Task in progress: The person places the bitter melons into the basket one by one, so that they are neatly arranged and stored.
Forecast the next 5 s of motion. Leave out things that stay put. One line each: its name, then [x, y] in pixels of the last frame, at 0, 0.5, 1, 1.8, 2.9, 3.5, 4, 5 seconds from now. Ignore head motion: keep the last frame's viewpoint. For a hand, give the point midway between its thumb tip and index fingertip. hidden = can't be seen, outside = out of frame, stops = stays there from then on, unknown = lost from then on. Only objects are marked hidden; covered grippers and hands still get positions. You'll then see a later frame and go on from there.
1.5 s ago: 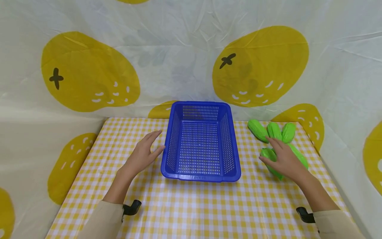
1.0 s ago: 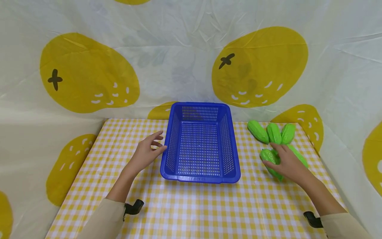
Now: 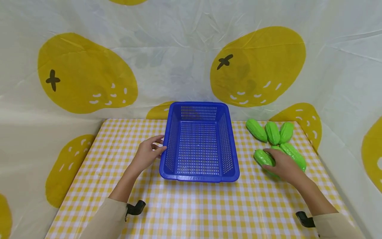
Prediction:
green bitter melon: [267, 161] [265, 160] [263, 156] [251, 134] [211, 128] [198, 142] [191, 153] [189, 167]
right hand: [268, 160] [267, 159] [264, 151] [254, 130] [211, 127] [196, 141] [189, 152] [190, 166]

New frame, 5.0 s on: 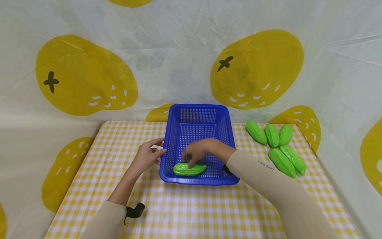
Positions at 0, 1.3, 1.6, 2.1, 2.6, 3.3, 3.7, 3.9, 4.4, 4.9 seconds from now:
right hand: [190, 168] [195, 157] [203, 146] [230, 134] [260, 135] [278, 149] [282, 153] [281, 154] [279, 159] [278, 159]

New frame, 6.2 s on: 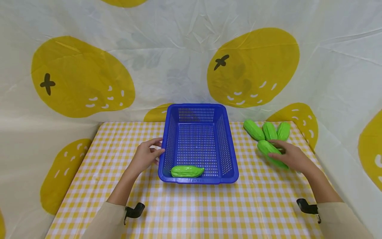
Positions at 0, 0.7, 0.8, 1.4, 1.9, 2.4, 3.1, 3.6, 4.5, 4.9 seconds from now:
green bitter melon: [272, 154] [257, 137] [254, 135] [235, 125] [218, 125] [204, 132] [192, 142] [189, 150] [188, 159] [188, 160]
right hand: [272, 148] [256, 132] [253, 130] [233, 122] [216, 122] [202, 130] [190, 141] [187, 150] [187, 159] [186, 159]

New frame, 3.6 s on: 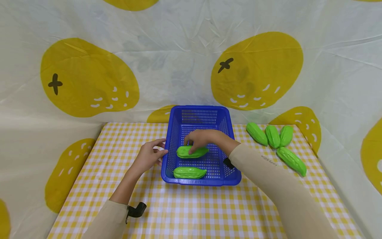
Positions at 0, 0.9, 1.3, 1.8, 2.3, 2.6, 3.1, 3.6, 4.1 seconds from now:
green bitter melon: [192, 151] [191, 160] stops
right hand: [190, 151] [190, 160] [189, 160] [188, 159] [189, 160] [189, 160] [189, 160] [189, 160] [196, 142]

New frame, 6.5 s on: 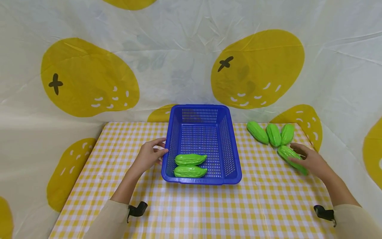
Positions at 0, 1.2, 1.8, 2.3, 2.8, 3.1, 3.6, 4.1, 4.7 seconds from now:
green bitter melon: [292, 159] [295, 152] [283, 140] [270, 131] [253, 123] [240, 119] [222, 117] [205, 122] [194, 135]
right hand: [293, 151] [294, 148] [284, 137] [268, 129] [252, 120] [240, 116] [220, 115] [204, 122] [194, 136]

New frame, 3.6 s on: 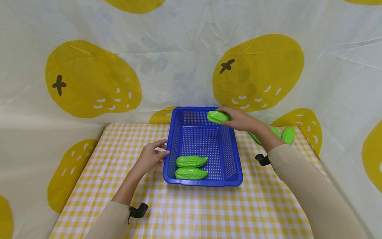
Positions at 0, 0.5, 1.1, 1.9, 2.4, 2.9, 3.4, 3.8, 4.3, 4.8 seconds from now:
green bitter melon: [223, 119] [206, 124] [196, 136] [194, 148] stops
right hand: [222, 117] [205, 124] [195, 137] [193, 149] stops

